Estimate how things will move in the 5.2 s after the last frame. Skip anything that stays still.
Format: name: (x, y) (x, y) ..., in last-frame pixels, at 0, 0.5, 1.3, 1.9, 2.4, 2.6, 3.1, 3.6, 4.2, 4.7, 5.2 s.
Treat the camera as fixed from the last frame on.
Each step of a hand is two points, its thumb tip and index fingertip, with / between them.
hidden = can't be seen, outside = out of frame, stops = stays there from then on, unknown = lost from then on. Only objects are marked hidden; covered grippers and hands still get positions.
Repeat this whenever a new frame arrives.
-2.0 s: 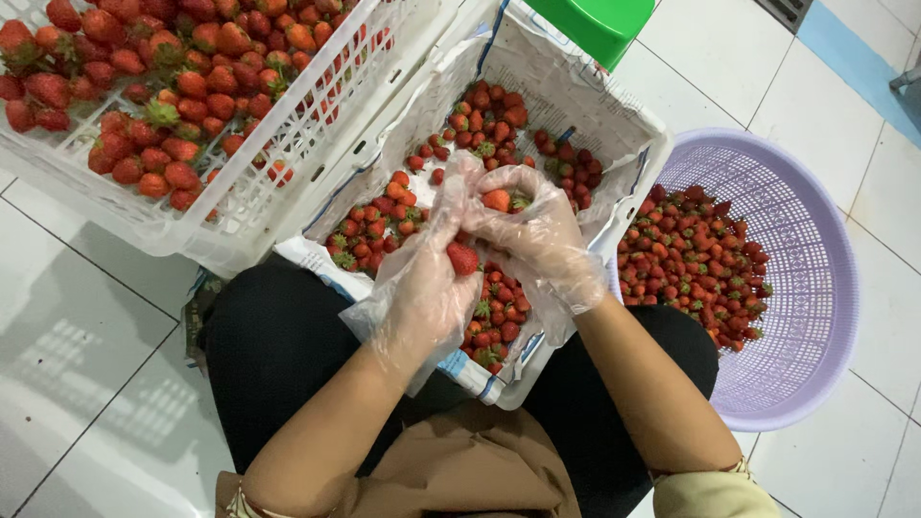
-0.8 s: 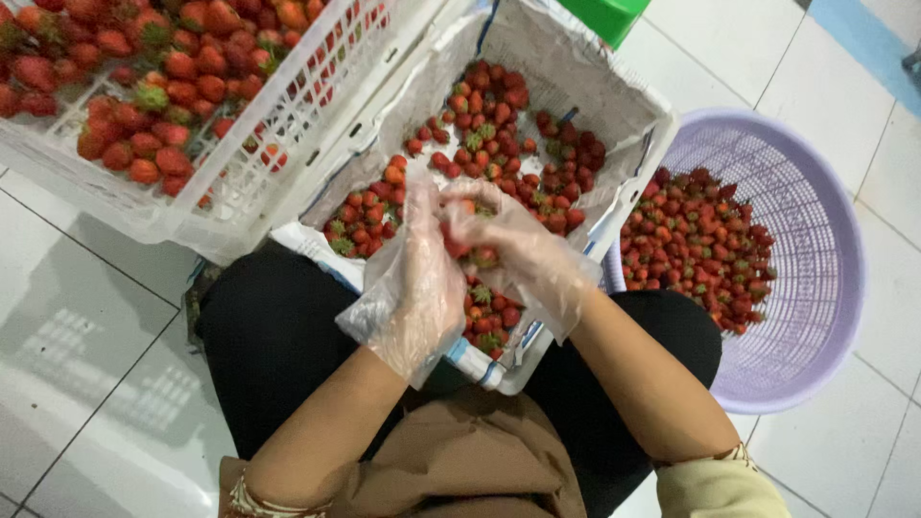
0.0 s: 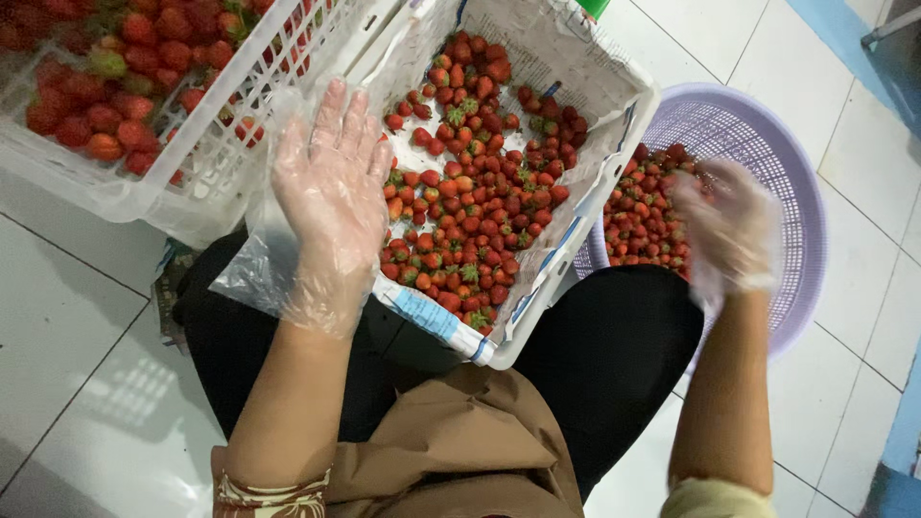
handful of strawberries: hidden hidden hidden hidden hidden (508, 195) (455, 200) (444, 212) (414, 184) (439, 203) (438, 207)
handful of strawberries: hidden hidden hidden hidden hidden hidden hidden hidden hidden (523, 147) (550, 144)
left hand: (290, 124)/(341, 83) (285, 124)/(346, 89) (311, 119)/(359, 95) (317, 125)/(357, 100) (331, 137)/(368, 113) (381, 147)/(414, 131) (403, 159)/(456, 143) (414, 165)/(433, 142) (380, 135)/(405, 109) (417, 160)/(456, 127) (415, 162)/(456, 126)
right hand: (677, 198)/(699, 171) (514, 253)/(501, 167) (511, 261)/(492, 210) (509, 262)/(488, 232) (500, 248)/(492, 237) (489, 199)/(479, 178) (431, 240)/(427, 219) (512, 173)/(481, 160) (484, 169)/(486, 135) (535, 147)/(518, 141) (568, 129)/(547, 122)

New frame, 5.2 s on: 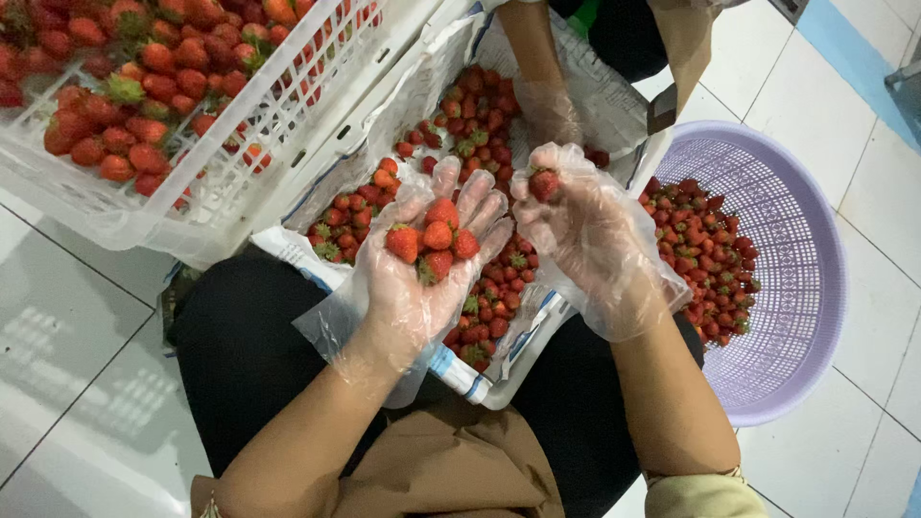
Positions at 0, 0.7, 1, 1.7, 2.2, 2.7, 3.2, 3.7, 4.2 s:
handful of strawberries: (432, 240) (444, 244) (432, 241) (417, 239) (426, 242) (430, 254) (412, 246) (434, 237) (448, 253)
handful of strawberries: (544, 184) (495, 205) (520, 209) (504, 215) (531, 219) (508, 212) (712, 185) hidden hidden
left hand: (410, 197)/(453, 162) (428, 203)/(460, 173) (411, 197)/(444, 168) (405, 197)/(443, 165) (408, 202)/(456, 169) (425, 212)/(473, 178) (405, 194)/(456, 162) (436, 194)/(484, 170) (422, 200)/(465, 183)
right hand: (562, 171)/(541, 162) (486, 213)/(479, 192) (532, 191)/(510, 177) (518, 203)/(498, 212) (537, 176)/(516, 190) (496, 188)/(504, 190) (759, 183)/(753, 148) (460, 263)/(466, 228) (478, 208)/(471, 227)

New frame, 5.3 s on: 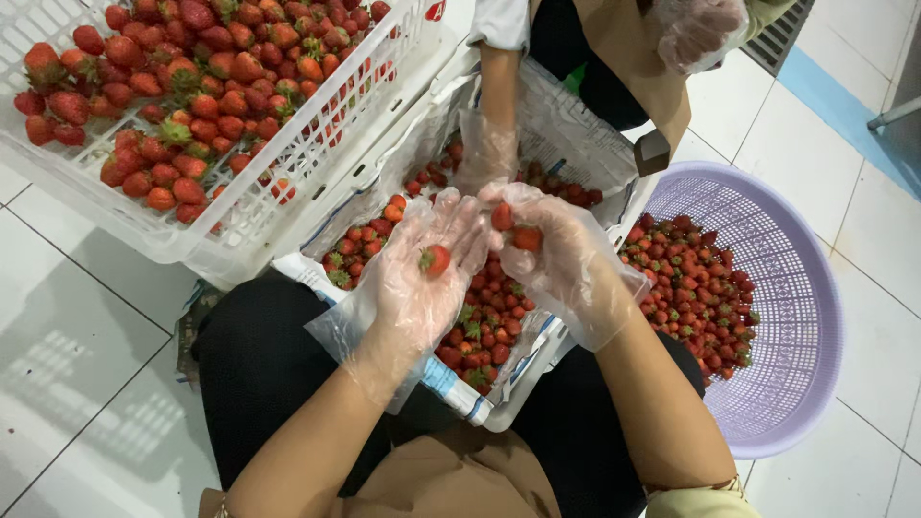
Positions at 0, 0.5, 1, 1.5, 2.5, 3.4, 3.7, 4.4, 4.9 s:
handful of strawberries: (435, 260) (452, 238) (459, 247) (465, 257) hidden hidden hidden hidden hidden
left hand: (413, 211)/(449, 196) (427, 211)/(452, 202) (446, 213)/(475, 198) (447, 214)/(481, 220) (326, 212)/(380, 157) (290, 187)/(344, 134) (310, 181)/(359, 138) (293, 182)/(331, 142) (285, 187)/(317, 146)
right hand: (515, 199)/(492, 200) (490, 188)/(479, 217) (493, 199)/(472, 205) (477, 230)/(476, 203) (549, 185)/(560, 215) (479, 361)/(428, 332) (489, 351)/(432, 307) (490, 345)/(430, 325) (493, 338)/(432, 328)

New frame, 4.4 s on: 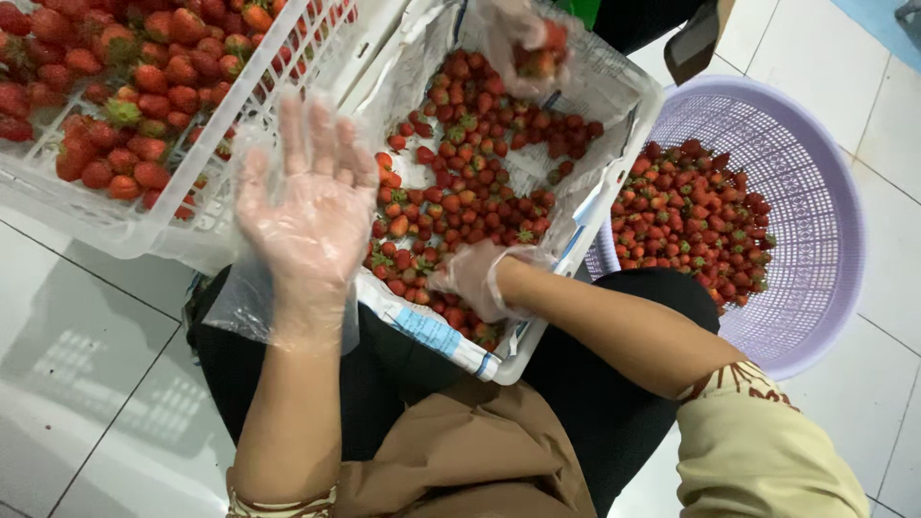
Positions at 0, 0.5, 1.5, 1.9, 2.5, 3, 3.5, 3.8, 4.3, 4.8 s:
handful of strawberries: hidden hidden hidden hidden (479, 244) (439, 219) (445, 202) (434, 208) (418, 209) (421, 214)
left hand: (253, 147)/(290, 97) (246, 153)/(277, 103) (253, 159)/(281, 110) (254, 160)/(283, 117) (296, 165)/(330, 123) (404, 176)/(435, 155) (402, 173)/(440, 150) (396, 180)/(417, 158) (373, 176)/(401, 153) (383, 184)/(406, 162)
right hand: (496, 303)/(433, 288) (499, 296)/(434, 291) (509, 316)/(457, 305) (515, 337)/(457, 319) (497, 290)/(458, 259) (410, 237)/(417, 217) (492, 168)/(468, 149) (511, 162)/(511, 141) (449, 246)/(445, 205) (529, 193)/(492, 176)

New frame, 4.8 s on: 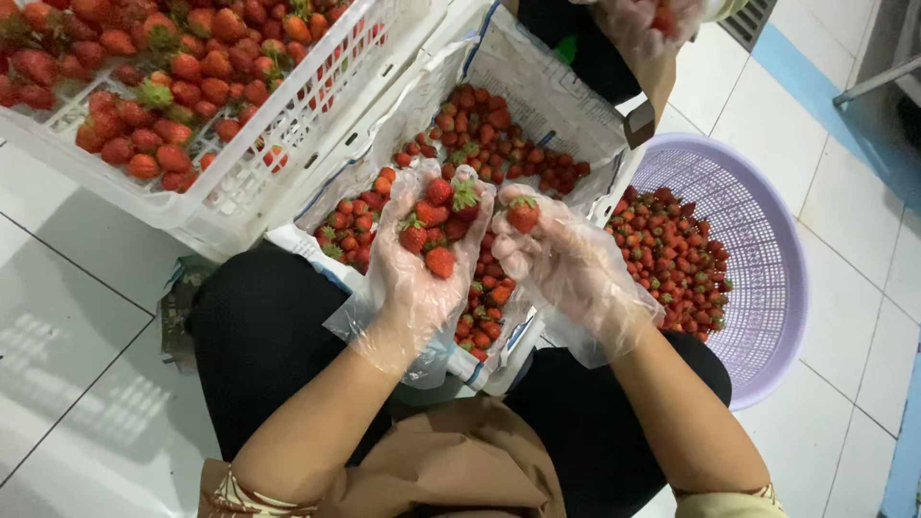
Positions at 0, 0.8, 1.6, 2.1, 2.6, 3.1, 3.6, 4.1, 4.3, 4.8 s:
handful of strawberries: (439, 222) (434, 226) (446, 229) (461, 244) (456, 239) (460, 243) (455, 244) (452, 241) (459, 249) (462, 248)
handful of strawberries: (522, 214) (479, 194) (553, 210) (534, 204) (563, 208) (531, 191) (584, 182) hidden hidden hidden
red strawberry: hidden hidden (443, 214) (466, 224) (459, 219) (463, 219) (459, 221) (458, 216) (471, 218) (535, 193)
left hand: (407, 190)/(429, 172) (403, 193)/(426, 173) (417, 189)/(448, 174) (442, 196)/(471, 177) (437, 194)/(463, 175) (439, 193)/(468, 169) (437, 189)/(478, 165) (432, 190)/(472, 165) (445, 194)/(474, 180) (441, 193)/(474, 172)
right hand: (544, 210)/(508, 192) (472, 197)/(472, 191) (571, 162)/(551, 181) (522, 178)/(509, 194) (562, 165)/(541, 187) (518, 192)/(534, 183) (592, 133)/(570, 151) (649, 144)/(657, 126) (489, 222)/(483, 208) (555, 183)/(526, 174)

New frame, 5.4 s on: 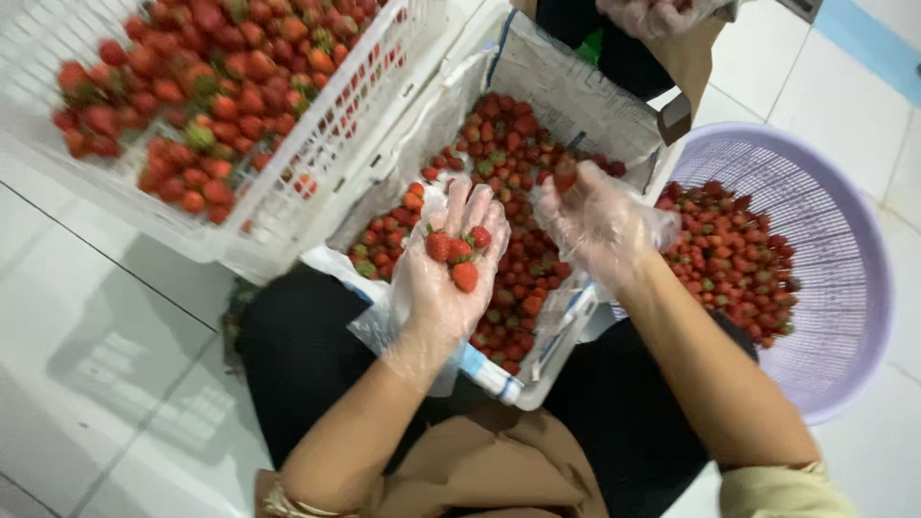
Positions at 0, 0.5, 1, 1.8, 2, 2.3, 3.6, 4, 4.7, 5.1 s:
handful of strawberries: (458, 255) (447, 252) (458, 263) (472, 280) (465, 274) (462, 268) (479, 286) (478, 280) (476, 279) (470, 280)
pair of strawberries: hidden hidden hidden hidden (523, 209) (544, 210) (518, 218) (539, 224) (546, 211) (574, 179)
left hand: (434, 213)/(462, 181) (417, 206)/(454, 173) (448, 211)/(492, 177) (444, 213)/(481, 207) (437, 205)/(481, 185) (430, 202)/(480, 174) (484, 217)/(506, 198) (460, 205)/(491, 198) (459, 208)/(496, 204) (447, 205)/(499, 199)
right hand: (579, 158)/(558, 168) (550, 131)/(533, 85) (507, 224)/(494, 216) (450, 247)/(443, 236) (515, 177)/(489, 179) (544, 170)/(514, 181) (518, 179)/(520, 223) (533, 170)/(523, 204) (501, 206)/(500, 201) (527, 171)/(544, 100)

